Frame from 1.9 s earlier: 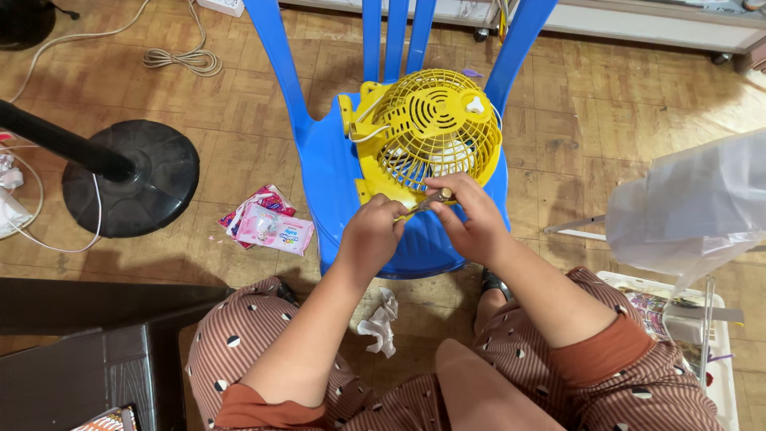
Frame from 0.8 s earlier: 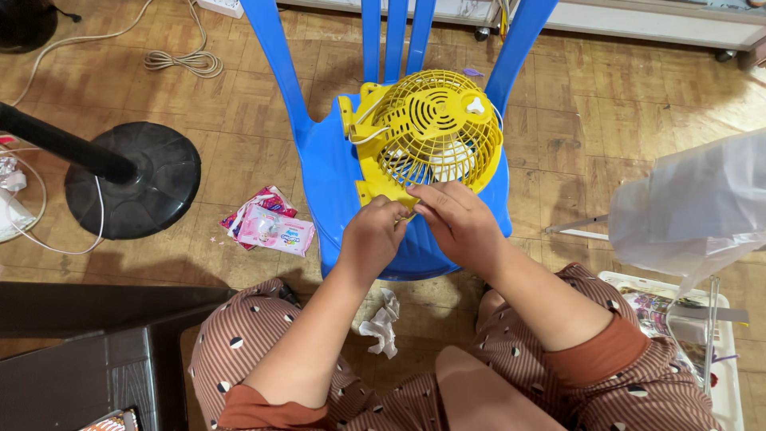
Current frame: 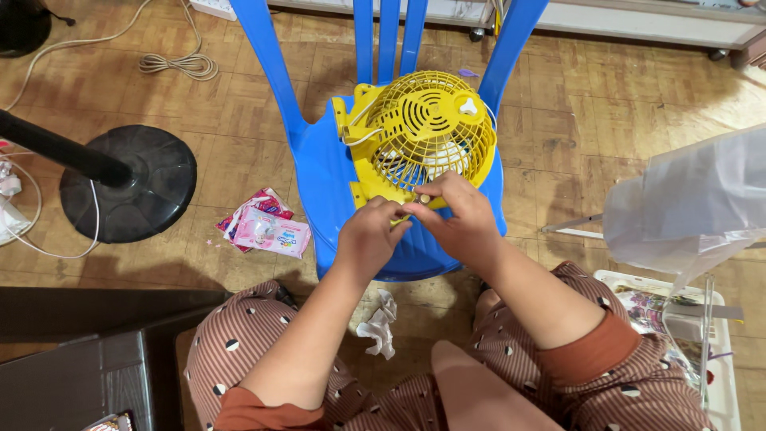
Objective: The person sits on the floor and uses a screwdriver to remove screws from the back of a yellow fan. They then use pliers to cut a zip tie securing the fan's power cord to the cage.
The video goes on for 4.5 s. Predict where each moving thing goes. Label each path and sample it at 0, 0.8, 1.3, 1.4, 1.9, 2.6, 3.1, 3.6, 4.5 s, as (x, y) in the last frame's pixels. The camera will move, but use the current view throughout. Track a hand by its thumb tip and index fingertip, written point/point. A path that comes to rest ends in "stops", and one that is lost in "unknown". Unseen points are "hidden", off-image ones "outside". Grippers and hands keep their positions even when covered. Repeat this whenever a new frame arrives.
small brass-capped screwdriver: (420, 202) (406, 212) (408, 209) (412, 203) (412, 205) (418, 192) (419, 195) (420, 189) (425, 198)
left hand: (408, 224)/(402, 214) (407, 219)/(403, 214) (410, 219)/(403, 216) (410, 217)/(401, 215) (411, 223)/(404, 197) (418, 210)/(416, 196) (419, 215)/(416, 193) (419, 204)/(415, 191) (426, 220)/(425, 191)
right hand: (405, 209)/(418, 188) (407, 209)/(403, 193) (407, 209)/(406, 197) (407, 209)/(416, 193) (405, 204)/(400, 192) (416, 198)/(417, 182) (409, 207)/(418, 184) (414, 196)/(425, 183) (414, 206)/(422, 190)

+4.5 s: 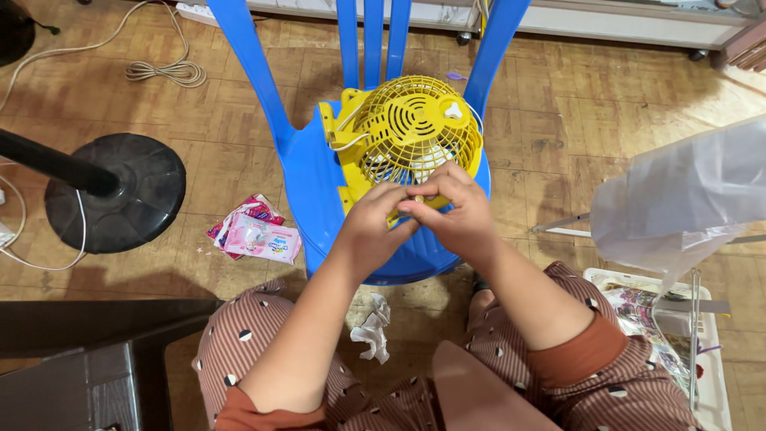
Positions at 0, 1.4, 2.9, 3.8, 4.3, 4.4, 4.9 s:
small brass-capped screwdriver: (414, 200) (413, 194) (407, 198) (409, 199) (393, 186) (384, 191) (372, 202)
left hand: (416, 222)/(414, 194) (409, 207)/(412, 194) (407, 211)/(404, 192) (397, 210)/(407, 191) (388, 201)/(389, 191) (390, 212)/(384, 193) (374, 213)/(383, 202)
right hand: (404, 209)/(411, 192) (403, 203)/(407, 186) (405, 206)/(400, 189) (403, 213)/(404, 192) (399, 195)/(387, 178) (393, 198)/(382, 182) (371, 211)/(369, 190)

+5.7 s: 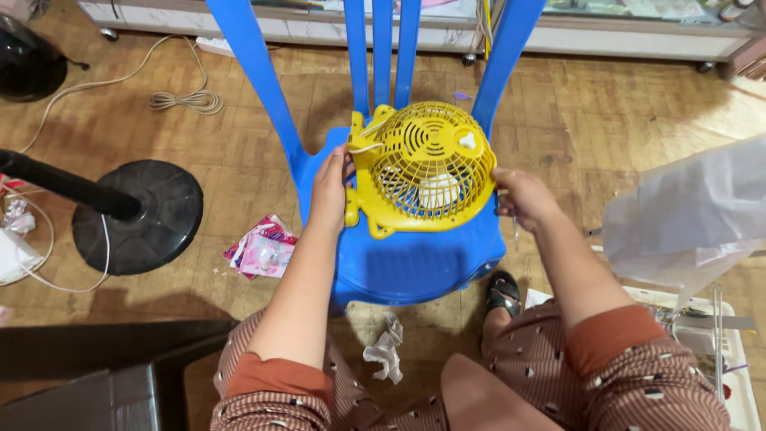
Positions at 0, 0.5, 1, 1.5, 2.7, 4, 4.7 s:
yellow desk fan: (423, 168) (426, 178) (419, 201) (389, 185) (385, 178) (388, 170) (388, 182)
small brass-capped screwdriver: (512, 215) (511, 207) (501, 193) (510, 209) hidden (463, 234) (633, 168)
left hand: (336, 153)/(350, 146) (337, 160)/(348, 163) (360, 179)/(372, 177) (367, 189)/(377, 187) (351, 163)/(350, 139) (350, 185)/(338, 159) (607, 221)/(629, 203)
right hand: (497, 170)/(492, 177) (500, 165)/(494, 166) (479, 152)/(472, 153) (466, 157)/(462, 166) (417, 178)/(422, 147) (446, 237)/(440, 228) (619, 143)/(617, 134)

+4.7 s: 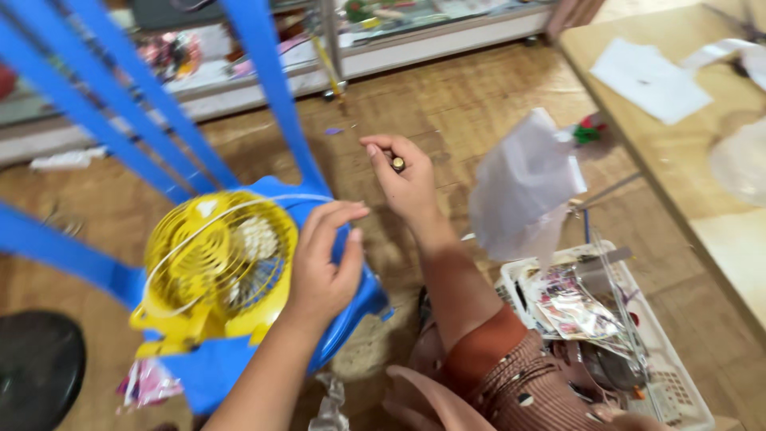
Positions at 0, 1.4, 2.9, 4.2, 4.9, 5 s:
small brass-capped screwdriver: (395, 162) hidden (289, 284) (304, 261) (291, 267) (293, 271)
left hand: (356, 232)/(362, 212) (531, 65)/(539, 57) (253, 309)/(249, 298) (276, 300)/(274, 288) (296, 299)/(288, 292) (300, 301)/(291, 292)
right hand: (371, 147)/(366, 139) (394, 105)/(386, 104) (277, 294)/(273, 290) (295, 272)/(289, 258) (286, 263)/(287, 263) (288, 266)/(287, 267)

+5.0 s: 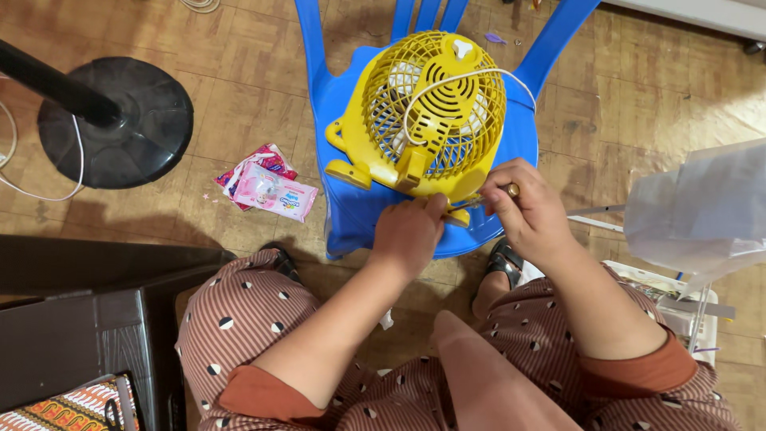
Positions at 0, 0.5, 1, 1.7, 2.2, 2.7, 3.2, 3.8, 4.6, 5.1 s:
small brass-capped screwdriver: (493, 196) (482, 193) (494, 200) (495, 199) (490, 201) (478, 195) (478, 206) (473, 204) (476, 210) (479, 199)
left hand: (441, 222)/(437, 209) (443, 223)/(441, 210) (444, 222)/(442, 208) (444, 220)/(444, 207) (444, 220)/(444, 205) (448, 225)/(442, 206) (464, 220)/(458, 203) (461, 221)/(464, 211) stops
right hand: (491, 189)/(488, 189) (479, 201)/(477, 180) (490, 207)/(497, 187) (488, 206)/(499, 186) (479, 210)/(489, 188) (499, 200)/(486, 175) (463, 216)/(477, 196) (479, 217)/(477, 191) (488, 211)/(474, 194) (478, 205)/(477, 180)

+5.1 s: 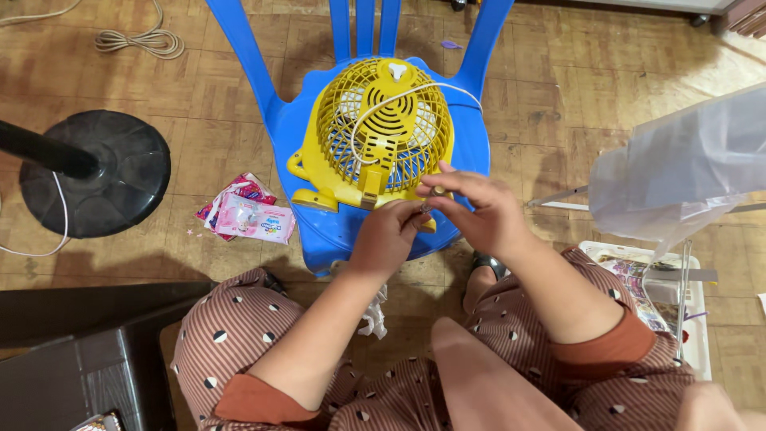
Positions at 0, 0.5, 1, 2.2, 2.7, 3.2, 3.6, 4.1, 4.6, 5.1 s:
small brass-capped screwdriver: (433, 196) (434, 205) (441, 193) (437, 201) (436, 196) (440, 194) (437, 203) (437, 202) (449, 200) (428, 184)
left hand: (426, 220)/(425, 209) (433, 221)/(427, 210) (430, 217)/(423, 208) (426, 220)/(425, 210) (428, 224)/(423, 210) (429, 224)/(422, 211) (422, 220)/(424, 209) (409, 214)/(409, 199) (408, 228)/(402, 200) (408, 228)/(402, 200)
right hand: (434, 203)/(427, 179) (430, 202)/(426, 186) (430, 198)/(437, 178) (428, 208)/(421, 186) (427, 203)/(428, 185) (428, 201)/(438, 178) (434, 213)/(431, 193) (431, 214)/(441, 190) (441, 215)/(440, 190) (437, 209)/(436, 179)

